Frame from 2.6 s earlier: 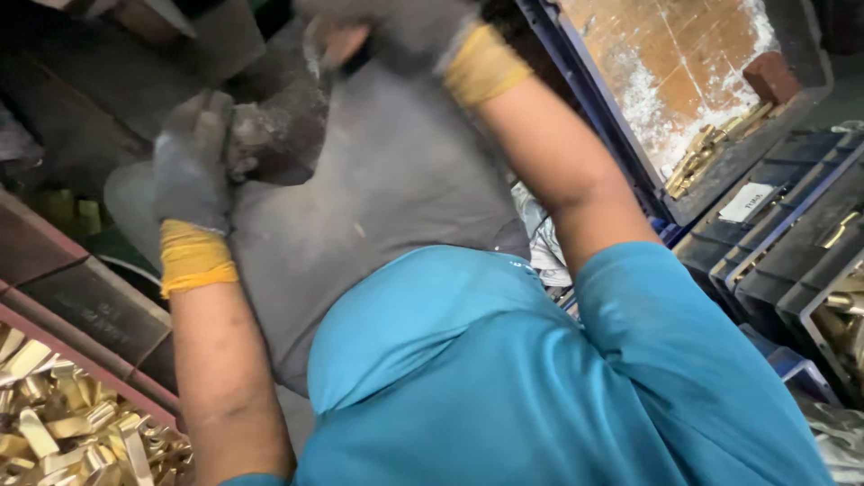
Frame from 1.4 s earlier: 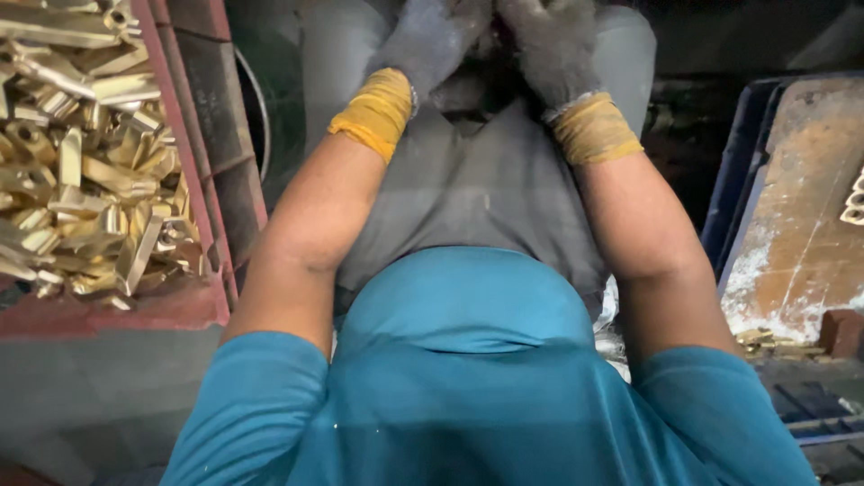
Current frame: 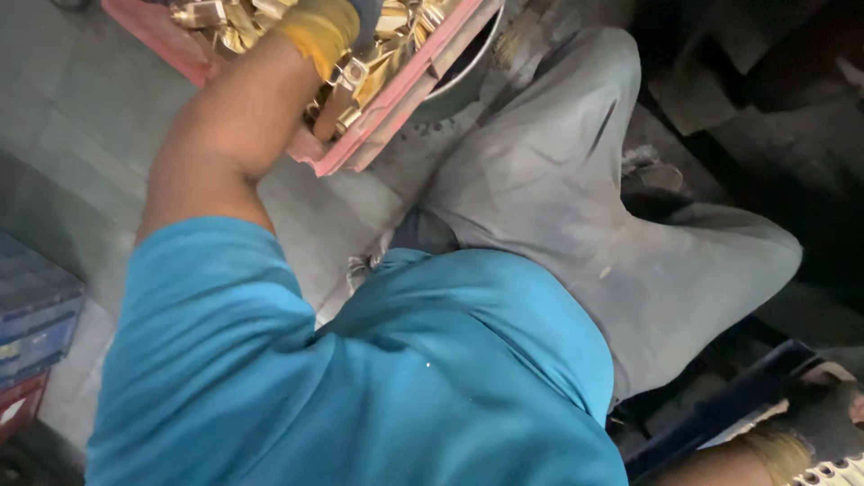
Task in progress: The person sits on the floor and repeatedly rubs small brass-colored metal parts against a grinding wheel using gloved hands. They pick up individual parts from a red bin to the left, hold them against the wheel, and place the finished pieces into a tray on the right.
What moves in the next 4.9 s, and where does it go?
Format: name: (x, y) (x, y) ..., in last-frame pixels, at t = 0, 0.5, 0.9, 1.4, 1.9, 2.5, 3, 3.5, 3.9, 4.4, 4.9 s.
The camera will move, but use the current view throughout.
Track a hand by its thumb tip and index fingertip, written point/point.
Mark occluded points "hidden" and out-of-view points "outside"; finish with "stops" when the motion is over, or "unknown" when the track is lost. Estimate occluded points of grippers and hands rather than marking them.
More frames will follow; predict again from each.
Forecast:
brass lever handle: hidden hidden hidden (776, 144) (749, 139) (731, 140) (736, 157) (737, 161) (732, 160) (715, 153) (737, 161)

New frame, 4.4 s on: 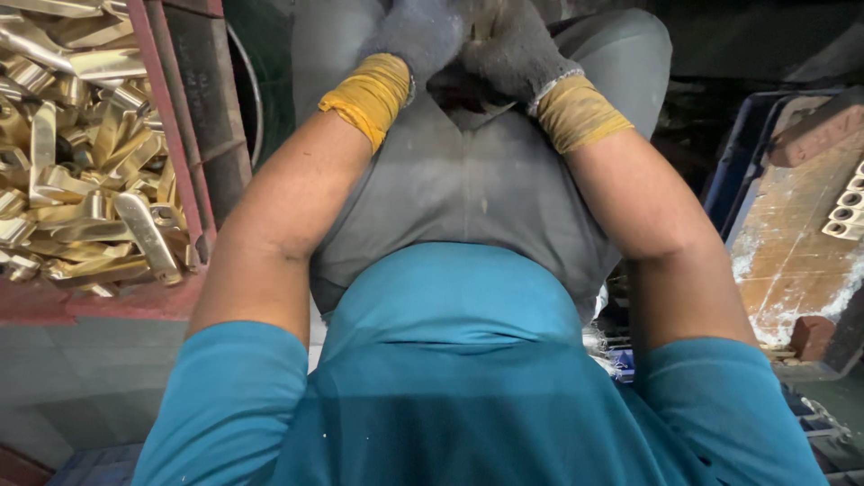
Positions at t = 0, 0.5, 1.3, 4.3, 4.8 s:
brass lever handle: (481, 22) (501, 14) (494, 47) (495, 33) (505, 23)
left hand: (464, 26)/(462, 20) (484, 22)/(477, 19) (459, 54)/(470, 41) (502, 0)/outside unknown
right hand: (457, 42)/(462, 44) (455, 48)/(472, 35) (501, 101)/(466, 82) (446, 63)/(456, 42) (454, 51)/(464, 58)

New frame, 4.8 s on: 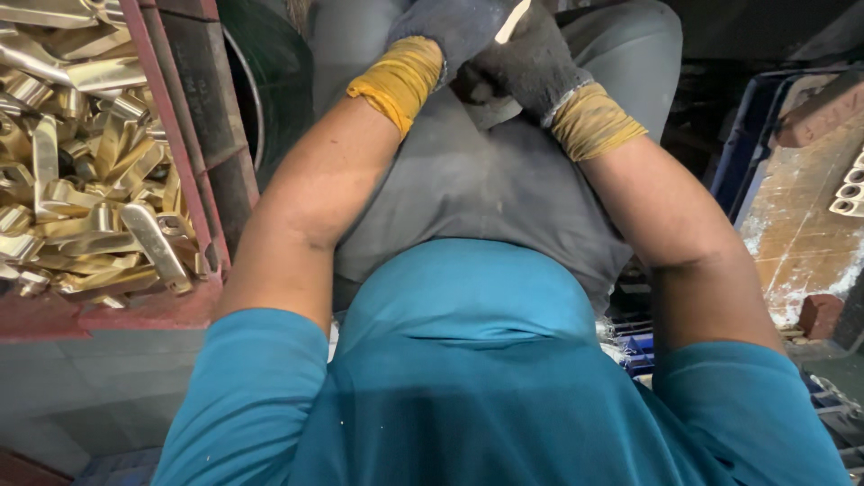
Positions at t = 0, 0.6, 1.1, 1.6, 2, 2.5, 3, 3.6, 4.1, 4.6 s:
brass lever handle: (513, 19) (527, 6) (514, 37) (500, 24) (500, 22) (508, 12) (515, 21) (511, 9) (485, 41) (517, 12)
right hand: (461, 48)/(470, 55) (494, 33)/outside (502, 106)/(501, 68) (480, 85)/(465, 50) (473, 73)/(469, 59) (491, 44)/(484, 51) outside/(506, 3) (486, 38)/(503, 35) (461, 88)/(471, 76) (486, 51)/(506, 48)

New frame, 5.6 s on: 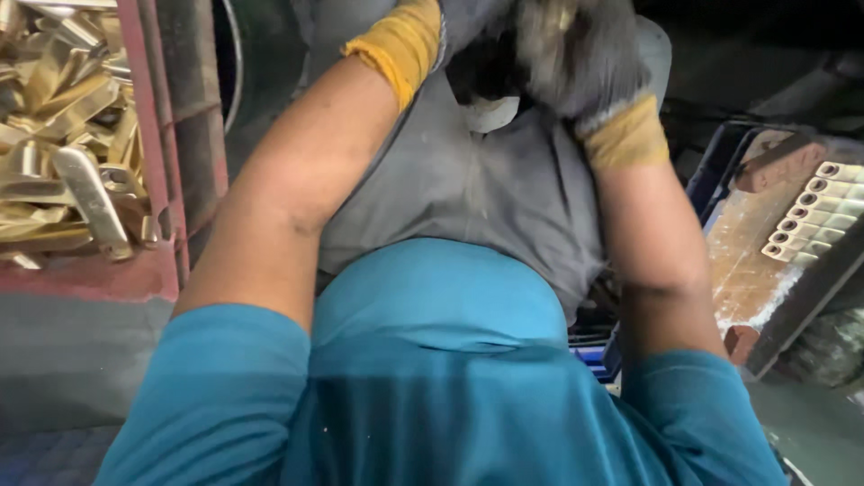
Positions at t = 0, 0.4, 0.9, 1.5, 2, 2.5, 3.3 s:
brass lever handle: (560, 20) (534, 68) (552, 91) (527, 43) (517, 27) (515, 32) (533, 33)
right hand: (529, 43)/(515, 41) (530, 120)/(541, 89) (539, 121)/(551, 70) (503, 84)/(505, 57) (487, 62)/(493, 44) (484, 64)/(488, 52) (503, 47)/(516, 41)

